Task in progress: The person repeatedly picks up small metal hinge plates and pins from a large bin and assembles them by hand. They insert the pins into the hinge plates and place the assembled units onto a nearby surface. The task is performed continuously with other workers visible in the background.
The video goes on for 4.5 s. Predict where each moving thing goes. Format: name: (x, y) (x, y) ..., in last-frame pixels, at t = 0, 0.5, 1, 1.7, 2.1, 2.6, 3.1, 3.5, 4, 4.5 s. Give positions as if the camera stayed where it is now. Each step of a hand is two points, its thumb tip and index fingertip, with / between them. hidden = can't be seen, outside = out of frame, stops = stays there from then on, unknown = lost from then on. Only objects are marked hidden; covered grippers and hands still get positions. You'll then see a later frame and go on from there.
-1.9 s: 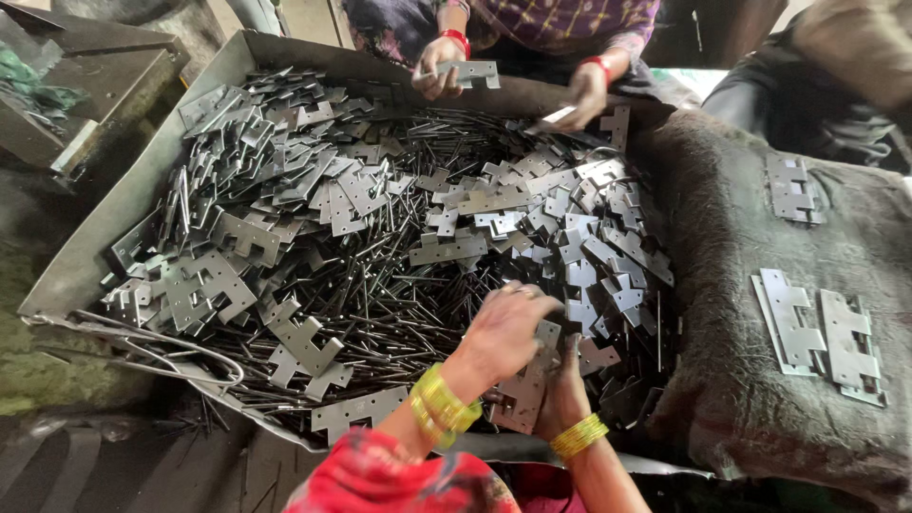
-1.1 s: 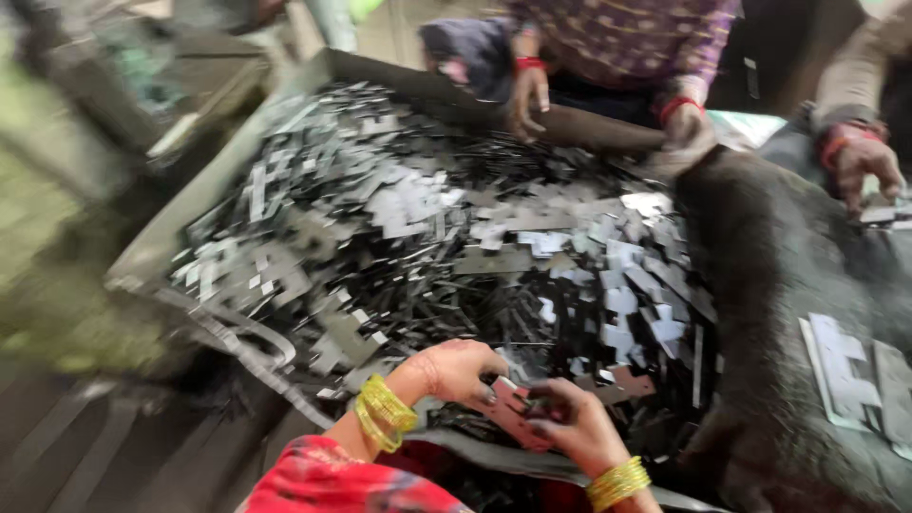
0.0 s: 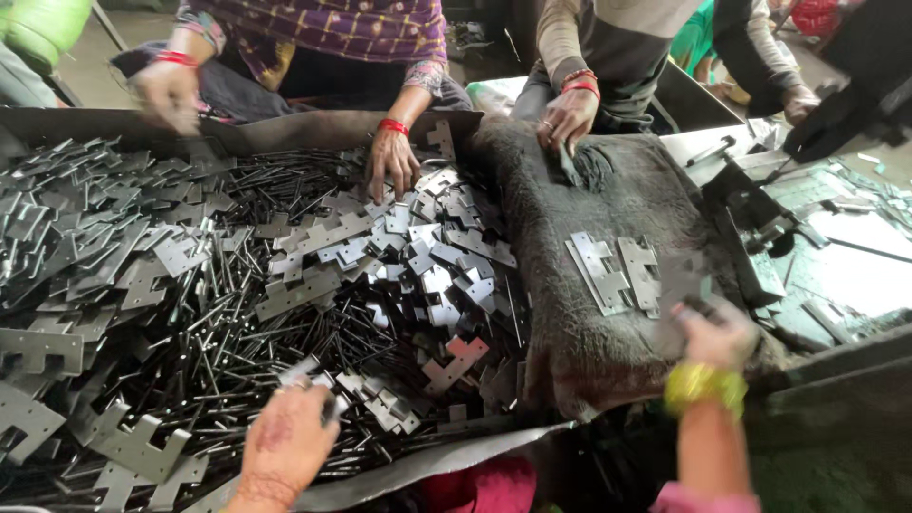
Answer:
notched steel hinge plate: (684, 302) (640, 265) stops
notched steel hinge plate: (684, 294) (646, 267) stops
notched steel hinge plate: (305, 379) (369, 410) (468, 294) (396, 298) (365, 300) (369, 301) (406, 299) (448, 342) (381, 380) (340, 432)
notched steel hinge plate: hidden hidden hidden hidden hidden (196, 391) (254, 404) (325, 370) (354, 382) (334, 429)
left hand: (337, 411)/(326, 401) (367, 417)/(356, 412) (251, 393)/(270, 385) (280, 329)/(278, 324) (303, 296)/(284, 279) (191, 396)/(179, 396) (247, 412)/(245, 406) (311, 376)/(310, 367) (368, 390)/(347, 383) (227, 431)/(236, 422)
right hand: (674, 308)/(686, 296) (561, 314)/(561, 285) (457, 300)/(449, 314) (357, 313)/(368, 308) (369, 318)/(381, 310) (359, 317)/(383, 310) (409, 314)/(424, 308) (462, 305)/(448, 303) (391, 349)/(378, 348) (383, 409)/(380, 399)

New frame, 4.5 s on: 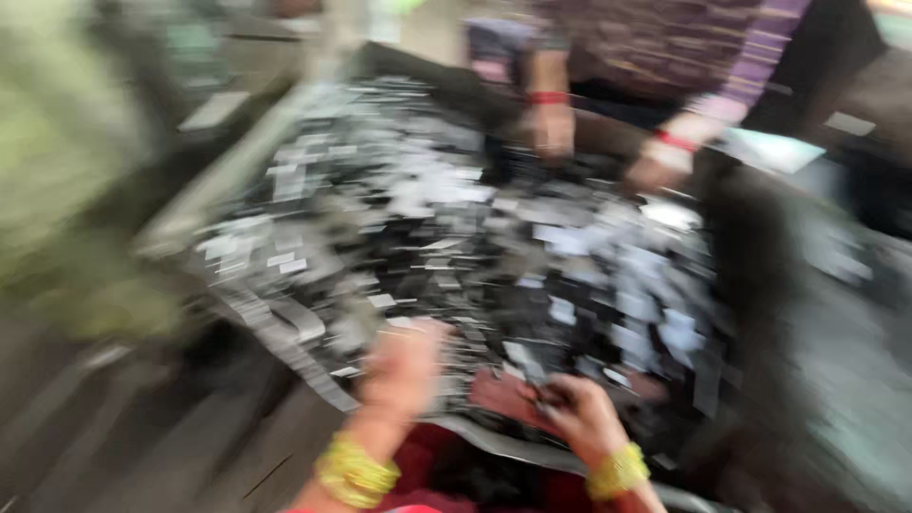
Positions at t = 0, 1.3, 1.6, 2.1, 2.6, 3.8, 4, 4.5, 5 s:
notched steel hinge plate: (513, 400) (887, 375) (887, 375) (887, 375) hidden hidden hidden hidden hidden
notched steel hinge plate: (510, 395) (879, 373) (879, 373) (879, 373) hidden hidden hidden hidden hidden
notched steel hinge plate: hidden (543, 311) (668, 337) (625, 433) (626, 421) (545, 370) (515, 423) (681, 395) hidden
notched steel hinge plate: hidden hidden hidden hidden (562, 397) (526, 374) (507, 418) (686, 387) hidden
thin steel hinge pin: hidden hidden (614, 318) (621, 427) (618, 415) hidden hidden hidden hidden
left hand: (438, 346)/(443, 343) (488, 352)/(487, 344) (546, 381)/(553, 367) (531, 369)/(531, 370) (553, 361)/(557, 353) (518, 400)/(509, 384) (487, 416)/(495, 403) (366, 373)/(353, 341) (427, 247)/(431, 243)
right hand: (545, 404)/(544, 393) (553, 326)/(558, 325) (654, 335)/(661, 329) (629, 404)/(622, 394) (622, 399)/(615, 386) (544, 365)/(550, 344) (533, 400)/(534, 360) (647, 403)/(657, 392) (568, 342)/(593, 315)

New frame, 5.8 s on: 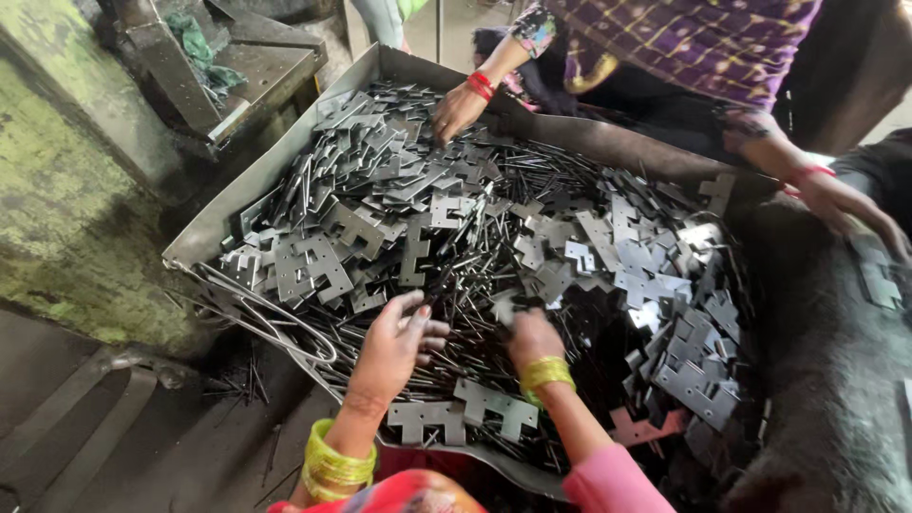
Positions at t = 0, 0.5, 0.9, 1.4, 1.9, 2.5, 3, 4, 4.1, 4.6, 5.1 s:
notched steel hinge plate: (509, 308) (633, 388) (599, 407) (555, 405) (569, 385) (551, 416) outside hidden hidden hidden hidden
notched steel hinge plate: (496, 408) (506, 402) (513, 349) (470, 350) (546, 387) (548, 408) outside hidden hidden hidden hidden
notched steel hinge plate: (415, 249) (415, 249) (415, 249) (415, 249) (415, 249) (423, 241) (429, 235) (543, 344) (568, 335) (750, 472) (632, 441)
thin steel hinge pin: hidden (618, 412) (586, 408) (539, 423) hidden hidden hidden hidden hidden hidden hidden
thin steel hinge pin: hidden hidden hidden hidden hidden hidden hidden hidden hidden (770, 424) (623, 427)
left hand: (430, 311)/(428, 296) (506, 408)/(518, 384) (487, 363)/(488, 351) (465, 339)/(462, 317) (547, 417)/(539, 389) (438, 296)/(442, 296) (425, 284)/(419, 268) (490, 359)/(493, 355) (510, 369)/(509, 363) (576, 399)/(579, 389) (581, 379)/(582, 361)
right hand: (515, 327)/(517, 320) (639, 357)/(629, 353) (596, 383)/(591, 372) (549, 391)/(546, 374) (560, 377)/(558, 370) (568, 423)/(573, 409) outside (551, 361)/(555, 354) (571, 355)/(581, 353) (749, 427)/(728, 417) (641, 412)/(627, 392)

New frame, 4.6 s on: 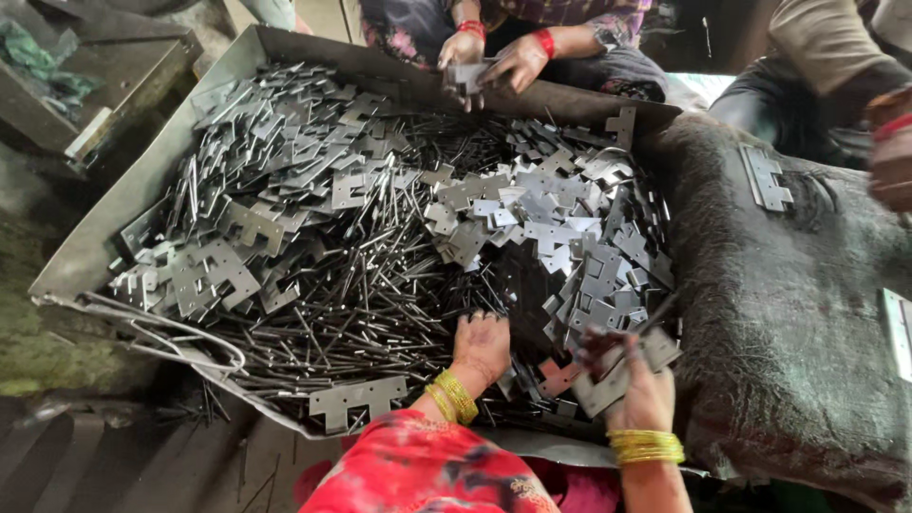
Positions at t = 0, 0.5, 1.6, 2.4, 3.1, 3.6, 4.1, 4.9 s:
notched steel hinge plate: (627, 370) (531, 368) (499, 379) (844, 332) (844, 332) (844, 332) (844, 332) (856, 335)
notched steel hinge plate: hidden (498, 320) (498, 369) (851, 333) (851, 333) (851, 333) (851, 333) (866, 342)
notched steel hinge plate: hidden hidden hidden (341, 219) (492, 286) (490, 319) outside (890, 386)
thin steel hinge pin: (648, 325) (529, 357) hidden hidden hidden (870, 360) stops
left hand: (500, 343)/(502, 333) (482, 321)/(481, 304) (462, 287)/(471, 282) (346, 233)/(350, 212) (448, 339)/(448, 337) (482, 364)/(485, 354) (683, 357)/(679, 360) (853, 396)/(860, 360)
right hand: (636, 332)/(620, 327) (547, 340)/(536, 325) (516, 392)/(510, 371) unknown

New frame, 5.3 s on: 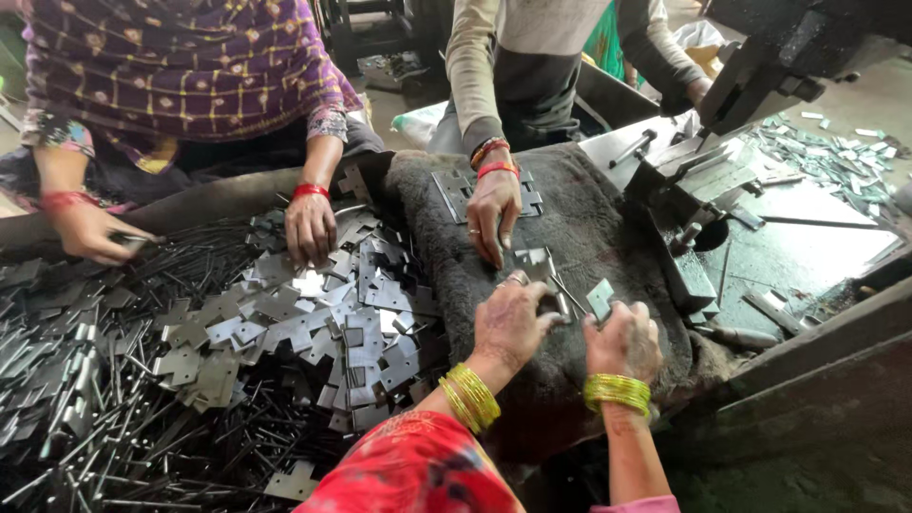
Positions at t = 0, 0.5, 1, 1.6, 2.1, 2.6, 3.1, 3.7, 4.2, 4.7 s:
notched steel hinge plate: (601, 299) (616, 313) (432, 432) (347, 429) (336, 435) (331, 449) (250, 512) (415, 435) (471, 277) (480, 282)
notched steel hinge plate: hidden hidden hidden hidden (293, 506) (250, 460) (235, 509) (415, 425) (467, 275) (476, 280)
left hand: (556, 321)/(548, 296) (542, 295)/(536, 288) outside/(246, 494) (326, 435)/(321, 427) (299, 475)/(280, 466) (244, 457)/(242, 452) outside (22, 508)/outside outside outside
right hand: (584, 319)/(608, 311) (604, 319)/(616, 315) (452, 391)/(437, 389) (348, 395)/(338, 405) (339, 397)/(335, 395) (349, 399)/(337, 405) (280, 452)/(287, 413) (445, 433)/(440, 410) (459, 298)/(495, 262) (290, 425)/(292, 417)

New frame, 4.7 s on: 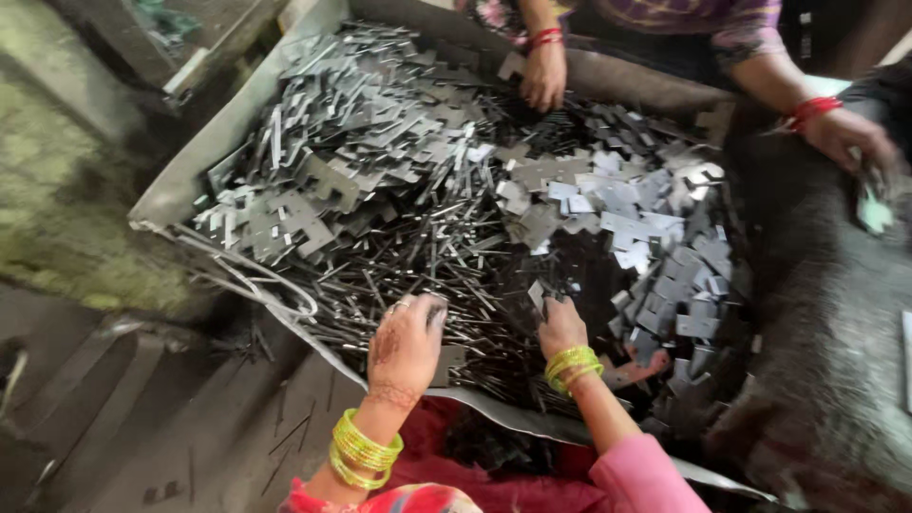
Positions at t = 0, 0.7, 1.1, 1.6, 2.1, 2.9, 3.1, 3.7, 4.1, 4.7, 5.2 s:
notched steel hinge plate: (902, 343) outside outside outside hidden hidden hidden hidden hidden hidden hidden
notched steel hinge plate: (898, 338) outside outside outside hidden hidden hidden hidden hidden hidden hidden
notched steel hinge plate: (539, 296) (572, 313) (595, 339) (557, 358) (566, 352) (709, 357) (906, 379) outside hidden hidden hidden
notched steel hinge plate: hidden hidden hidden (472, 319) (544, 355) (717, 350) outside outside hidden hidden hidden
notched steel hinge plate: hidden hidden hidden hidden hidden hidden (405, 190) (537, 317) (545, 308) (615, 377) (563, 315)
notched steel hinge plate: hidden hidden hidden hidden hidden hidden hidden hidden (515, 211) (539, 228) (537, 324)
left hand: (451, 322)/(444, 308) (422, 322)/(421, 300) (442, 333)/(447, 317) (453, 328)/(450, 299) (535, 371)/(519, 338) (420, 185)/(411, 191) (419, 186)/(410, 191) (456, 313)/(459, 334) (536, 236)/(533, 225) (538, 242)/(527, 228) (535, 349)/(526, 320)
right hand: (540, 317)/(543, 312) (577, 328)/(577, 321) (605, 312)/(590, 312) (571, 323)/(551, 319) (561, 330)/(552, 317) (722, 383)/(731, 373) (887, 384)/outside (539, 331)/(536, 324) (549, 323)/(558, 319) (627, 347)/(612, 341) (560, 308)/(543, 300)

